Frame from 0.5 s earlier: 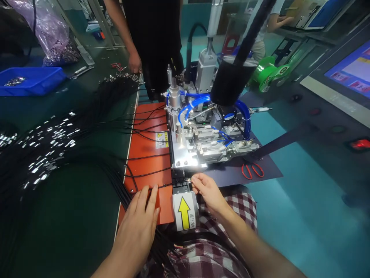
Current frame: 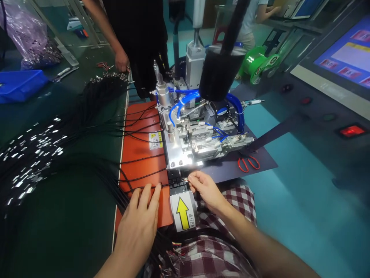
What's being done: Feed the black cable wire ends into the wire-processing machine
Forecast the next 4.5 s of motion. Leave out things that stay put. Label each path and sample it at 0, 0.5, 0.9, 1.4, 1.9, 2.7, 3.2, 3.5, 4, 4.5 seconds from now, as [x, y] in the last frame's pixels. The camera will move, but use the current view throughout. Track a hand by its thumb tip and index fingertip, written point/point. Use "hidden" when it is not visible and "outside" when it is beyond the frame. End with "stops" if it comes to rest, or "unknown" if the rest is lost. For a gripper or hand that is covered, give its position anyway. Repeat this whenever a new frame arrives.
black cable with stripped wire ends: [164, 185] [146, 178] stops
black cable with stripped wire ends: hidden hidden hidden [148, 202] [160, 223] [154, 233] [162, 244] hidden hidden hidden
black cable with stripped wire ends: [127, 181] [127, 181] [127, 181] [127, 181] [127, 181] [127, 181] [127, 181] [125, 195] [120, 218] [139, 191]
left hand: [150, 208]/[160, 187] [154, 205]/[161, 186] [143, 212]/[150, 209] [132, 214]/[134, 213] [144, 239]/[144, 245] [115, 219]/[123, 210] [112, 240]/[117, 240] [103, 226]/[127, 212] [93, 243]/[109, 232] [94, 243]/[111, 231]
right hand: [187, 174]/[190, 182] [207, 175]/[204, 183] [210, 181]/[210, 188] [205, 190]/[198, 194] [185, 203]/[185, 205] [187, 212]/[189, 219] [192, 228]/[197, 235] [188, 249]/[168, 264] [139, 260]/[132, 252] [166, 205]/[156, 200]

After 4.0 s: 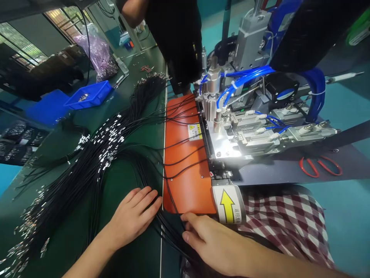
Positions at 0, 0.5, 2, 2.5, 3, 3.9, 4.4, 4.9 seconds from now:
black cable with stripped wire ends: [171, 193] [186, 173] [186, 172] [184, 174] stops
left hand: [151, 208]/[161, 203] [152, 208]/[162, 202] [234, 179]/[235, 189] [235, 181]/[230, 186] [240, 184]/[227, 185] [244, 188]/[239, 194] [240, 182]/[236, 186] [238, 179]/[233, 183]
right hand: [188, 232]/[180, 224] [214, 190]/[202, 183] [239, 178]/[239, 182] [246, 175]/[239, 187] [240, 178]/[239, 183] [241, 178]/[244, 186] [239, 175]/[242, 182] [240, 176]/[240, 180]

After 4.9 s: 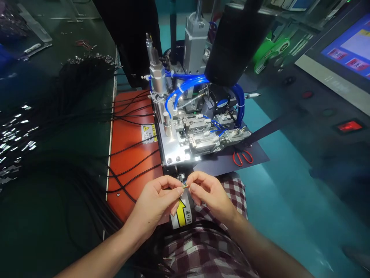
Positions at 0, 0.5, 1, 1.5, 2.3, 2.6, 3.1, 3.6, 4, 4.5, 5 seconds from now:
black cable with stripped wire ends: [128, 195] [128, 194] [129, 194] [129, 193] [131, 194] [129, 195] [130, 196] [130, 194] [130, 195] [130, 194] [133, 186]
left hand: [186, 188]/[183, 192] [184, 186]/[184, 189] [183, 185]/[182, 187] [183, 185]/[185, 188] [189, 195]/[187, 198] [185, 189]/[183, 194] [185, 188]/[181, 193] [185, 190]/[182, 195] [184, 188]/[181, 196] [186, 189]/[183, 192] [176, 183]/[179, 182]
right hand: [188, 185]/[189, 187] [187, 187]/[187, 192] [185, 193]/[187, 200] [186, 192]/[187, 199] [188, 187]/[191, 193] [186, 194]/[188, 199] [188, 189]/[189, 191] [187, 188]/[189, 194] [188, 185]/[187, 188] [188, 186]/[189, 192] [190, 174]/[192, 180]

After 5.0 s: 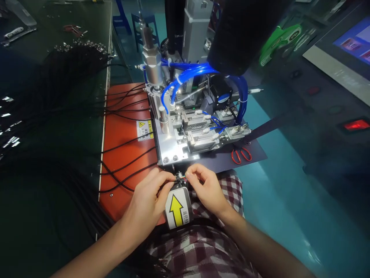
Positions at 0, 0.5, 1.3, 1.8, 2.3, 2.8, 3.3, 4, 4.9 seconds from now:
left hand: [173, 183]/[176, 182] [169, 185]/[180, 177] [167, 186]/[180, 175] [168, 187]/[181, 176] [170, 187]/[179, 177] [169, 188]/[179, 176] [169, 186]/[180, 178] [167, 186]/[179, 177] [165, 184]/[175, 179]
right hand: [188, 173]/[189, 180] [184, 171]/[186, 177] [184, 171]/[186, 177] [185, 172]/[185, 178] [184, 172]/[185, 178] [183, 171]/[185, 178] [182, 179]/[183, 185] [184, 170]/[184, 175] [183, 171]/[185, 176]

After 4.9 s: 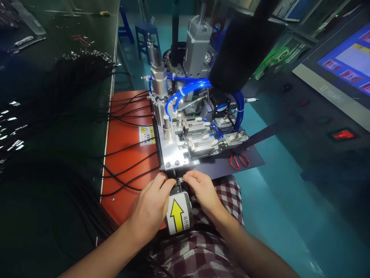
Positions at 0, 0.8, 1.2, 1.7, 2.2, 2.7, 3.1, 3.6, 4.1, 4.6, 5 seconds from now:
black cable with stripped wire ends: [131, 188] [132, 187] [132, 186] [132, 187] [132, 187] [134, 187] [134, 187] [138, 172] stops
black cable with stripped wire ends: hidden hidden hidden hidden hidden hidden hidden hidden [135, 247] [158, 206] [134, 207]
left hand: [167, 188]/[176, 183] [168, 192]/[176, 183] [168, 192]/[176, 183] [168, 192]/[176, 182] [170, 192]/[179, 181] [146, 212]/[154, 190] [147, 212]/[154, 191] [139, 204]/[153, 192] [137, 247]/[136, 263] [151, 210]/[152, 211] [190, 197]/[193, 207]
right hand: [184, 176]/[186, 181] [184, 175]/[185, 181] [183, 174]/[186, 183] [184, 175]/[187, 186] [183, 173]/[185, 182] [183, 175]/[185, 182] [195, 172]/[188, 181] [205, 177]/[201, 182] [201, 187]/[198, 196] [205, 195]/[193, 202] [212, 183]/[198, 192]

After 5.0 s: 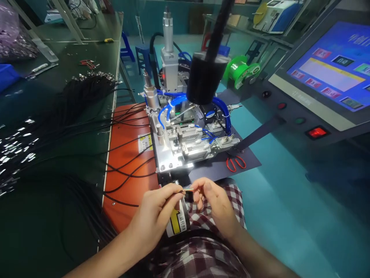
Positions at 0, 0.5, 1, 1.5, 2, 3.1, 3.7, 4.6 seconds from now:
left hand: [183, 195]/[186, 205] [178, 194]/[181, 205] [180, 194]/[181, 196] [185, 202]/[184, 210] [183, 191]/[180, 190] [179, 187]/[175, 194] [183, 191]/[178, 196] [181, 190]/[177, 196]
right hand: [203, 182]/[191, 192] [187, 183]/[185, 192] [183, 193]/[186, 201] [181, 190]/[186, 198] [180, 196]/[183, 199] [180, 191]/[181, 193] [182, 186]/[184, 194] [180, 193]/[184, 197]

